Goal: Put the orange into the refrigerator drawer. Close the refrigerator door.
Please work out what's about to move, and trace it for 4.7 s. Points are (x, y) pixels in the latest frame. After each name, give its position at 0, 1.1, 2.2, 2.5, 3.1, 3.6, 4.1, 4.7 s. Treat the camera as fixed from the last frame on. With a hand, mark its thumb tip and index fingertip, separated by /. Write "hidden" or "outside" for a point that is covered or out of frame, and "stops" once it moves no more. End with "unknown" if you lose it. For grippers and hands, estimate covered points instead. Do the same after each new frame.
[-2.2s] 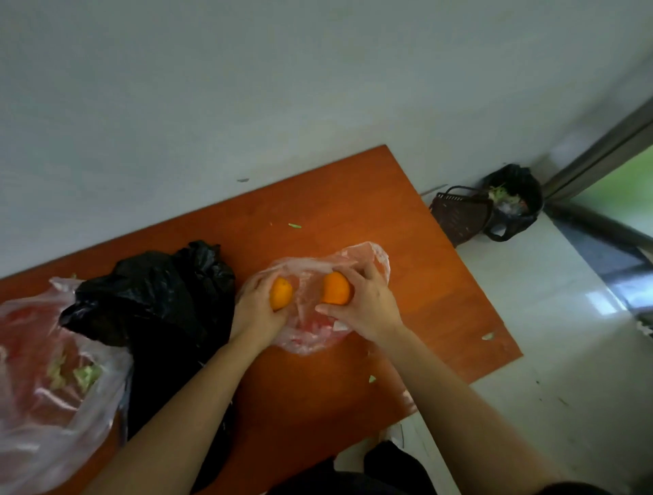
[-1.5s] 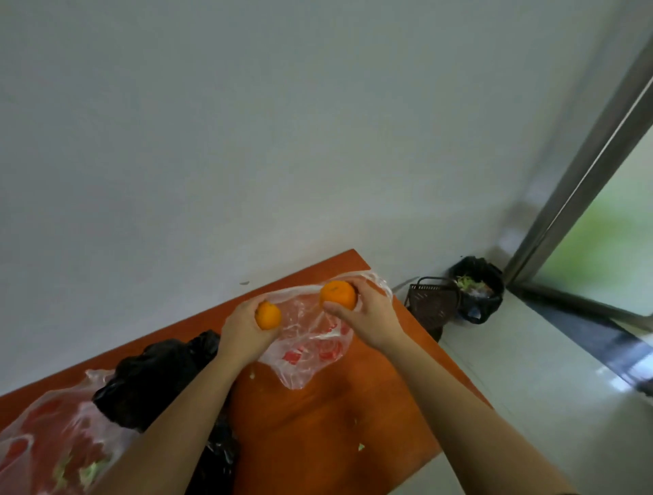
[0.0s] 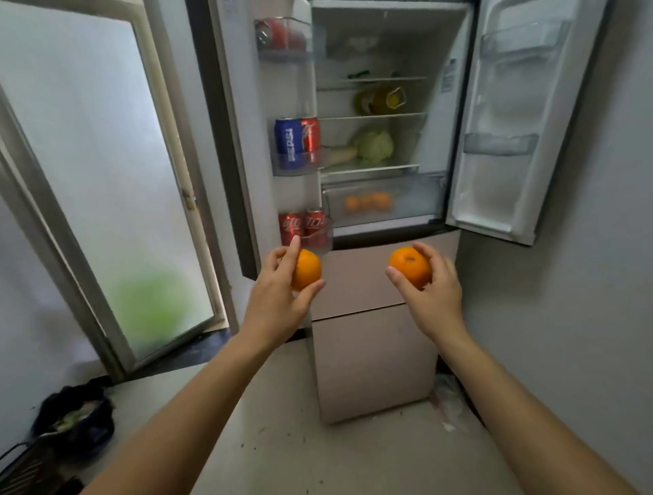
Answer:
small orange: (305, 269) (367, 158) (362, 218) (356, 198) stops
larger orange: (410, 267) (413, 151) (395, 208) (381, 186) stops
clear refrigerator drawer: (385, 202) (385, 202) (385, 202) (385, 202) (378, 196) (370, 185) (369, 184) (364, 182)
left hand: (324, 281)/(296, 233) (383, 156)/(372, 143) (372, 197)/(371, 200) (371, 161)/(368, 165) (370, 186)/(357, 180) (355, 180)/(349, 170) (354, 181)/(349, 171) (379, 186)/(371, 178)
right hand: (391, 271)/(413, 244) (407, 144)/(416, 134) (398, 195)/(394, 195) (392, 168)/(390, 168) (392, 179)/(395, 172) (380, 176)/(381, 168) (378, 180)/(380, 170) (411, 191)/(417, 177)

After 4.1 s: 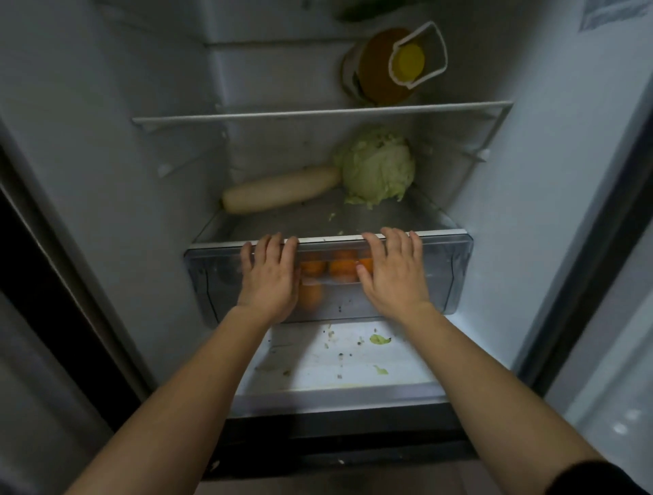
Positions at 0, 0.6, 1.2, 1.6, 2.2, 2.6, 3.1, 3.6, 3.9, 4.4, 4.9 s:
clear refrigerator drawer: (332, 278) (281, 309) stops
right refrigerator door: (617, 357) (617, 357) (617, 357) outside outside (627, 247) (555, 201) (577, 210) (573, 219) (642, 261) (642, 261)
left hand: (298, 266)/(291, 238) (330, 328)/(319, 287) outside unknown
right hand: (361, 265)/(371, 236) (430, 354)/(456, 307) unknown

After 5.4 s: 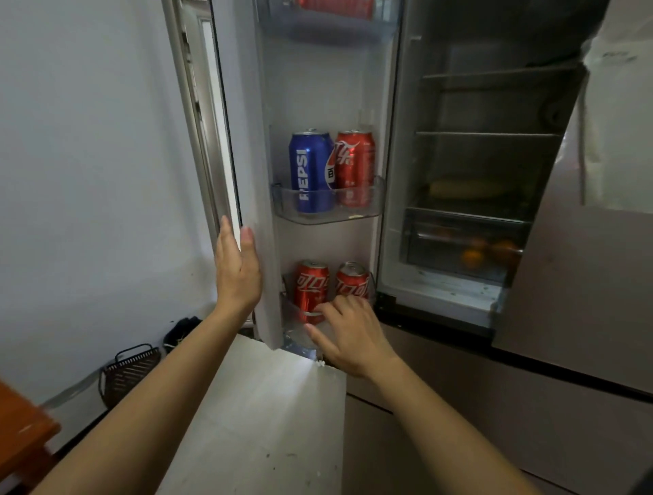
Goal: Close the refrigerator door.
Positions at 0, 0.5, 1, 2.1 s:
left refrigerator door: (301, 173) (365, 196) (436, 177) (424, 177)
left hand: (245, 228)/(224, 215) (326, 198)/(303, 177) (490, 247)/(459, 200) (530, 237)/(501, 197)
right hand: (309, 324)/(318, 314) (425, 313)/(417, 305) (504, 308)/(510, 287) (539, 299)/(567, 270)

